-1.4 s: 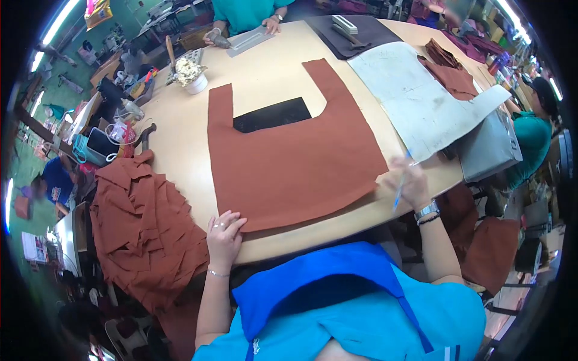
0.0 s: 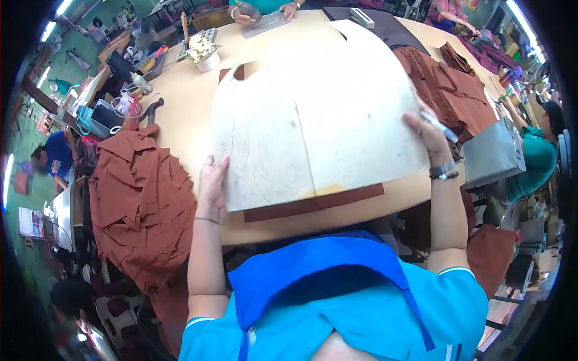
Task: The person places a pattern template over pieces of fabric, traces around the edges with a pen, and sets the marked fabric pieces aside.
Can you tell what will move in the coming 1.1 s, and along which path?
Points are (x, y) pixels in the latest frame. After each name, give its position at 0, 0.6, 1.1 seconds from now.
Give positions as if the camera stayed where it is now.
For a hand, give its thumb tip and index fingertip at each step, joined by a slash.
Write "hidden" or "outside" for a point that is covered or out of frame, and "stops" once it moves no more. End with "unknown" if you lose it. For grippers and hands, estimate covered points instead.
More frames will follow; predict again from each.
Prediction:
white U-shaped pattern template: (312, 122) (304, 153) (304, 153)
blue pen: (438, 126) (398, 155) (393, 151)
left hand: (227, 156)/(224, 147) (234, 178)/(217, 162) (236, 177)/(218, 163)
right hand: (405, 114)/(397, 103) (377, 156)/(386, 137) (376, 155)/(385, 137)

